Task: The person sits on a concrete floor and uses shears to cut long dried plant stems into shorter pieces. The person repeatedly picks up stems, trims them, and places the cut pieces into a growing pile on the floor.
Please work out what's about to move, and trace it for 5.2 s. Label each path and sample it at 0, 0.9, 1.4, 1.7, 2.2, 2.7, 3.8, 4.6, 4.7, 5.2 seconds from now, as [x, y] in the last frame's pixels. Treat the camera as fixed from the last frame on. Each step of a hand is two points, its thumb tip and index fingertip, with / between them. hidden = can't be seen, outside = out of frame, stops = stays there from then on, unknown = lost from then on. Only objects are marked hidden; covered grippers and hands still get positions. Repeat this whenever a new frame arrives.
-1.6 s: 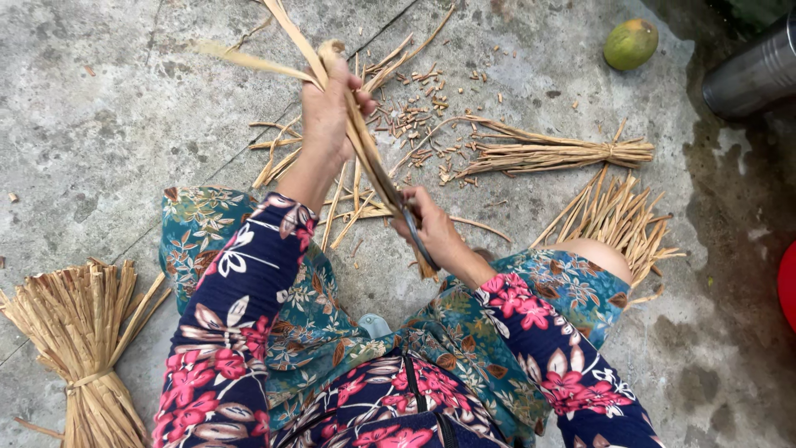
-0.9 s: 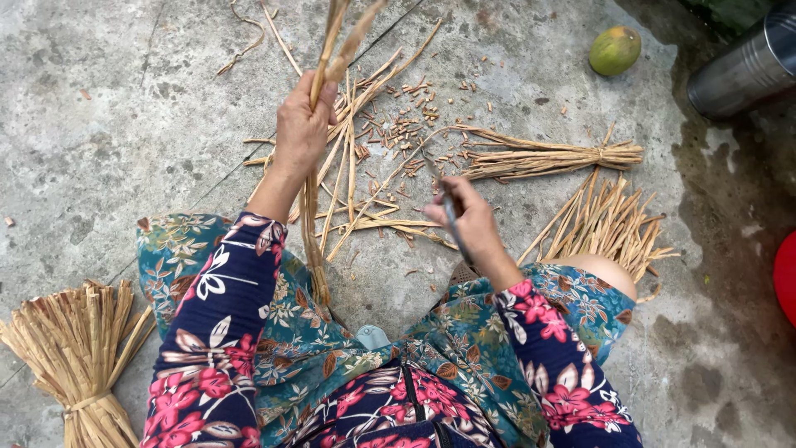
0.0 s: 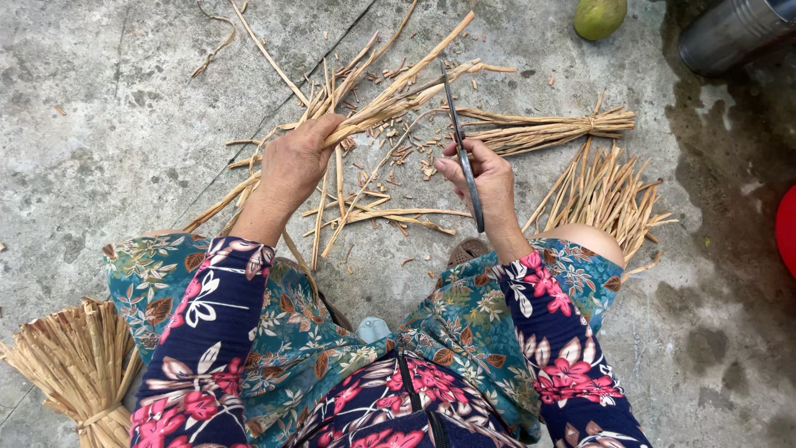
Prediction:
metal shears: [460, 147] [526, 137] [514, 129] [514, 131] [375, 195] [399, 180] hidden [636, 215] [638, 218] [631, 213]
small bunch of dried stems: [326, 137] [305, 126] [297, 132] [268, 122] [330, 136] [356, 153] hidden hidden hidden hidden
bunch of long dried stems: hidden hidden hidden hidden hidden hidden [346, 169] [347, 173] [342, 174] [370, 147]
left hand: [340, 139]/[341, 121] [320, 129]/[325, 116] [306, 144]/[309, 131] [290, 110]/[298, 115] [285, 50]/[296, 71] [265, 69]/[270, 73] [335, 165]/[333, 161] [354, 191]/[331, 180] [349, 196]/[334, 185] [378, 142]/[378, 139]
right hand: [437, 164]/[446, 153] [501, 133]/[498, 138] [508, 123]/[491, 124] [490, 131]/[484, 132] [352, 223]/[363, 173] [376, 199]/[373, 175] [611, 282]/[629, 274] [618, 211]/[633, 197] [623, 214]/[636, 199] [616, 212]/[630, 196]

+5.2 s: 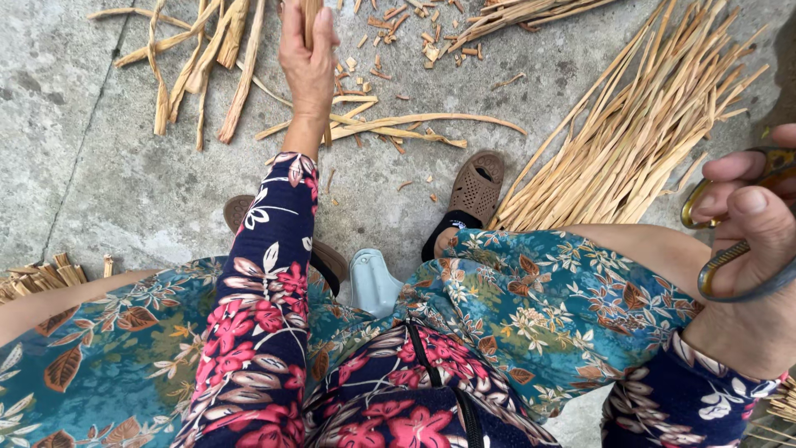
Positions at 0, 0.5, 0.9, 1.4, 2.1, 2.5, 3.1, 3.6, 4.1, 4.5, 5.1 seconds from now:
metal shears: [761, 209] [771, 200] [772, 198] [771, 193] outside [782, 195] [447, 266] [432, 202] [403, 195] [429, 202] [377, 263]
bunch of long dried stems: [311, 31] [303, 62] [382, 99] [315, 43] [380, 74] [331, 78] [193, 239] [280, 207] [285, 186] [261, 166] [185, 143]
left hand: [324, 16]/[324, 8] [323, 63]/[319, 55] [351, 136]/[339, 118] [327, 55]/[330, 44] [400, 126]/[396, 127] [389, 92]/[379, 85] [275, 216]/[264, 184] [337, 193]/[349, 153] [302, 160]/[343, 124] [295, 150]/[313, 124] outside
right hand: [735, 204]/[768, 170] [738, 188]/[774, 160] [745, 188]/[776, 156] [741, 175]/[775, 144] [746, 178]/[794, 151] [694, 185]/[750, 144] [421, 313]/[419, 246] [391, 248]/[402, 180] [385, 252]/[393, 179] [386, 249]/[403, 192] [378, 303]/[383, 265]

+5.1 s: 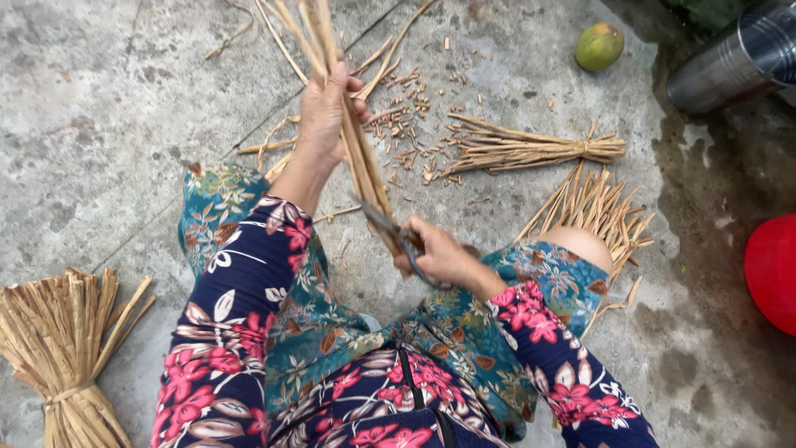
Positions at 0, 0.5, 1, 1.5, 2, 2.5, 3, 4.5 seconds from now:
metal shears: [400, 236] [458, 219] [507, 137] [513, 150] [503, 158] [562, 156] [572, 151] [442, 177]
bunch of long dried stems: [346, 118] [321, 111] [358, 143] [353, 147] [350, 157] [349, 159] [340, 162] [343, 152]
left hand: [340, 65]/[344, 57] [339, 65]/[356, 67] [385, 147]/[395, 143] [376, 151]/[376, 152] [373, 166]/[379, 148] [368, 168]/[376, 149] [366, 168]/[374, 162] [374, 141]/[386, 137]
right hand: [396, 266]/[403, 242] [439, 229]/[441, 201] [482, 151]/[494, 122] [485, 165]/[499, 142] [483, 184]/[499, 151] [532, 155]/[538, 147] [554, 151]/[549, 148] [423, 198]/[441, 169]

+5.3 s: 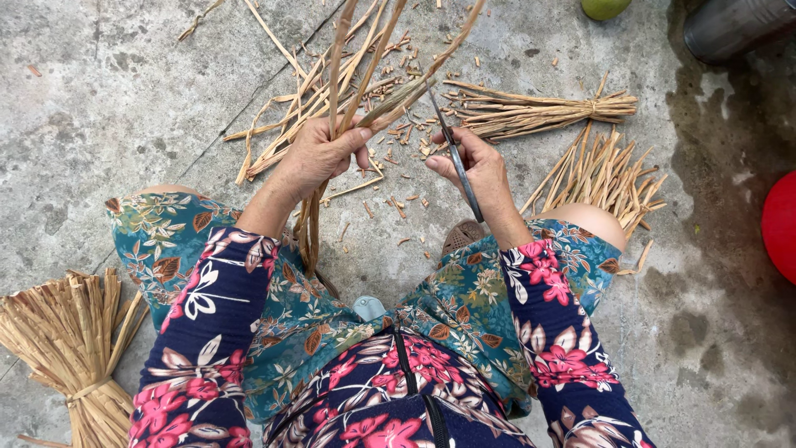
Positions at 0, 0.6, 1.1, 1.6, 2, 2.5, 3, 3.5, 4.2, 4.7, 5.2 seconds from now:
metal shears: [450, 143] [383, 179] [717, 259] [607, 298] [614, 283] [625, 255] [644, 210] [642, 205] [627, 194] [622, 187] [622, 185]
bunch of long dried stems: [330, 139] [331, 124] [643, 263] [612, 228] hidden hidden hidden hidden hidden hidden hidden
thick bunch of dried stems: [298, 112] [298, 112] [298, 112] [298, 112] [298, 112] [298, 112] [298, 112] [328, 110] [326, 123] [306, 117] [318, 99]
thin bent dried stem: [377, 174] [377, 174] [377, 174] [377, 174] [377, 174] [384, 179] [423, 107] hidden hidden hidden hidden
left hand: [367, 130]/[376, 133] [288, 37]/[318, 45] unknown
right hand: [428, 163]/[436, 143] [359, 208]/[370, 156] [704, 213]/[635, 188] [587, 282]/[607, 289] [626, 260]/[646, 262] [626, 219]/[644, 212] [637, 203]/[649, 194] [609, 207]/[629, 200] [592, 201]/[612, 193] [582, 197]/[603, 190] [581, 193]/[601, 186]

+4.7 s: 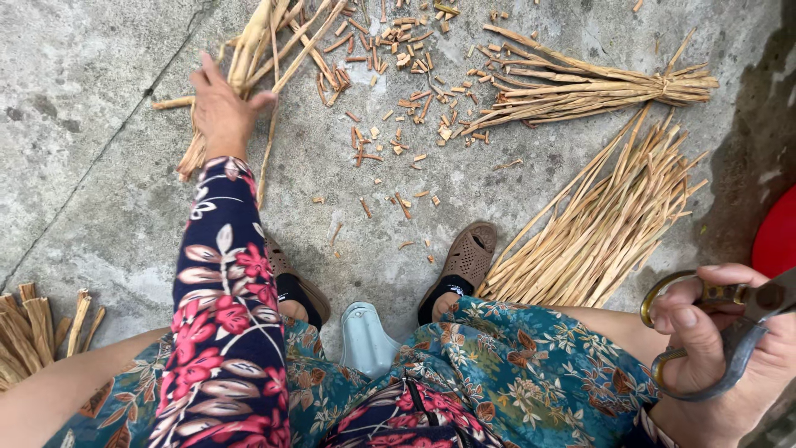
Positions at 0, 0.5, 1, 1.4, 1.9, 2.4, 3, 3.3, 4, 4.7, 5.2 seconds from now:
metal shears: [746, 314] [753, 321] [750, 304] [727, 284] [727, 269] [786, 299] [639, 285] [550, 242] [446, 288] [434, 279] [442, 266]
thick bunch of dried stems: [249, 62] [266, 45] [218, 50] [276, 23] [304, 14] [290, 77] hidden hidden [173, 428] [171, 433] [183, 410]
left hand: [273, 100]/[200, 55] [271, 80]/[261, 86] [255, 80]/[231, 66] [310, 59]/[280, 57] [338, 40]/[312, 18] [335, 89]/[340, 83] [431, 163]/[420, 86] [433, 187]/[423, 111] [242, 92]/[245, 61] [262, 103]/[265, 76] [274, 101]/[277, 80]
right hand: [673, 304]/[706, 297] [678, 305]/[711, 300] [676, 295]/[709, 283] [650, 283]/[684, 266] [647, 278]/[679, 258] [689, 298]/[722, 274] [543, 305]/[601, 270] [490, 269]/[543, 228] [400, 317]/[444, 273] [388, 301]/[414, 282] [392, 290]/[419, 271]

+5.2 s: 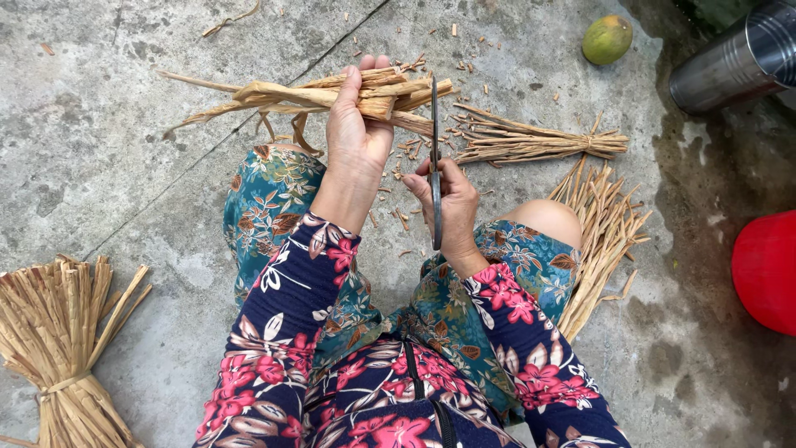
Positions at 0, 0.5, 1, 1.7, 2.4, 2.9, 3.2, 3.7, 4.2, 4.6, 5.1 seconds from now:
metal shears: [435, 162] [440, 160] [484, 151] [457, 156] [488, 156] [481, 156] [445, 160] [420, 203] [417, 220] [493, 157] [484, 138]
thick bunch of dried stems: [336, 96] [320, 85] [323, 88] [344, 90] [350, 89] [382, 97] [398, 105] [371, 100] [345, 77] [359, 78] [389, 100]
left hand: [350, 70]/[350, 67] [347, 69]/[342, 57] [352, 73]/[346, 62] [375, 83]/[368, 68] [382, 83]/[373, 63] [429, 128]/[422, 109] [428, 131]/[437, 137] [391, 72]/[386, 68] [369, 39]/[376, 51] [386, 71]/[383, 72] [404, 110]/[403, 97]
right hand: [406, 176]/[422, 173] [409, 177]/[434, 154] [456, 155]/[457, 152] [429, 168]/[438, 151] [436, 165]/[456, 150] [450, 152]/[468, 137] [413, 182]/[436, 156] [401, 216]/[414, 197] [405, 244]/[414, 219] [465, 173]/[486, 143] [460, 154]/[481, 136]

